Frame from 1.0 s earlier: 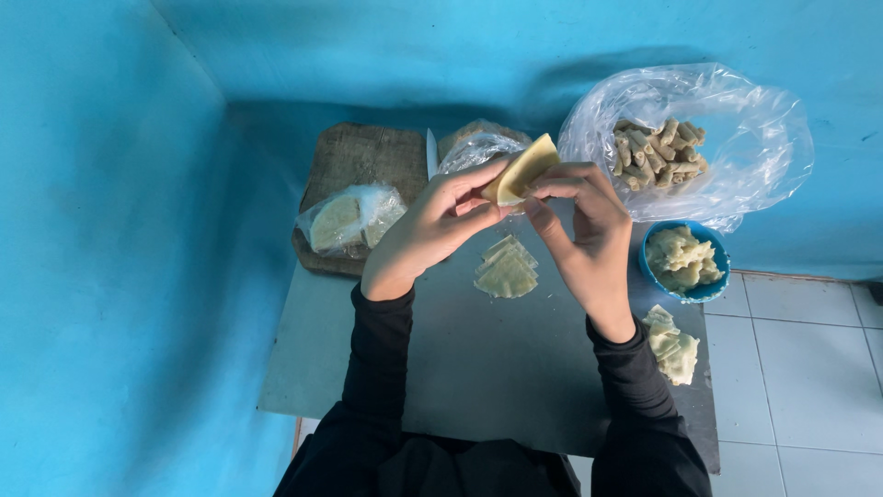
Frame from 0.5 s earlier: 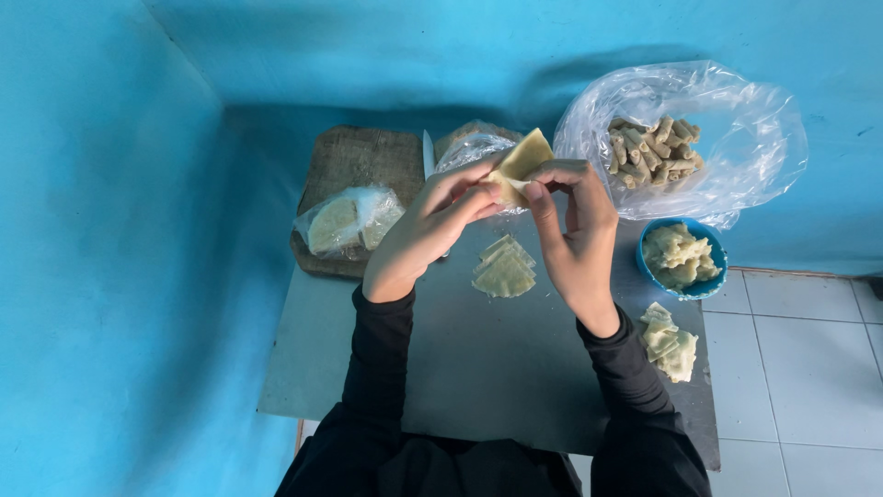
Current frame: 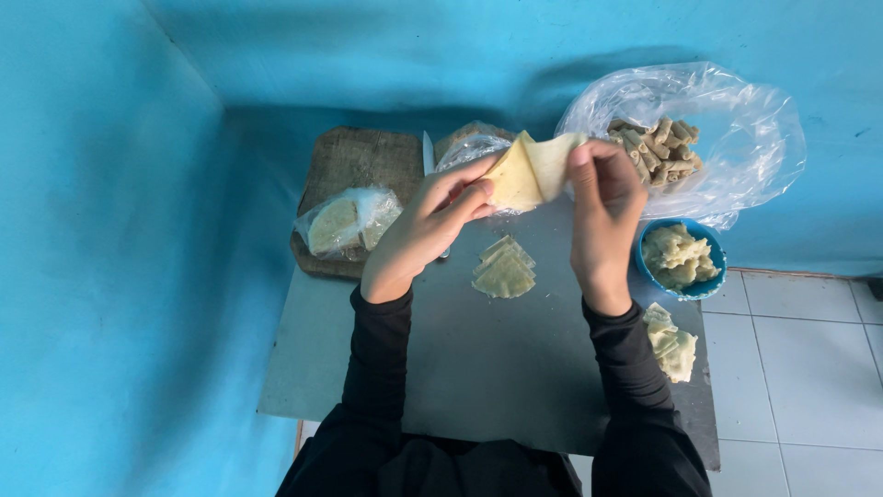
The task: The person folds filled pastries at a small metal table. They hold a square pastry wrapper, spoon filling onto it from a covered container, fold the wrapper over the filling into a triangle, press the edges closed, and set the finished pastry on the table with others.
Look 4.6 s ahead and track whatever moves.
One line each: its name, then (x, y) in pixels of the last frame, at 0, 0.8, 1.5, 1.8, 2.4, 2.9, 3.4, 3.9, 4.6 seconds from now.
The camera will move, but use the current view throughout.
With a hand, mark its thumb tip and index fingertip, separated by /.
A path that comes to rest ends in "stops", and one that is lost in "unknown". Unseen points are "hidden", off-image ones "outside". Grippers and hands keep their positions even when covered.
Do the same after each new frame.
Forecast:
stack of yellow pastry wrappers: (512, 179) (467, 165) (482, 175) (483, 175) (486, 176) (520, 189) (535, 171) (521, 165) (519, 166)
single thin pastry wrapper: (553, 162) (514, 252) (510, 273) (508, 276) (509, 279) stops
left hand: (483, 186)/(495, 158) (413, 170)/(439, 138) (429, 180)/(454, 145) (428, 181)/(455, 147) (428, 181)/(452, 146) (470, 191)/(499, 161) (491, 187)/(517, 157) (507, 203)/(524, 156) (501, 185)/(515, 168)
right hand: (579, 153)/(569, 153) (529, 238)/(515, 228) (525, 310)/(509, 283) (519, 315)/(505, 290) (515, 316)/(503, 294) (537, 270)/(543, 263) (509, 214)/(516, 199) (519, 201)/(528, 190) (524, 184)/(534, 171)

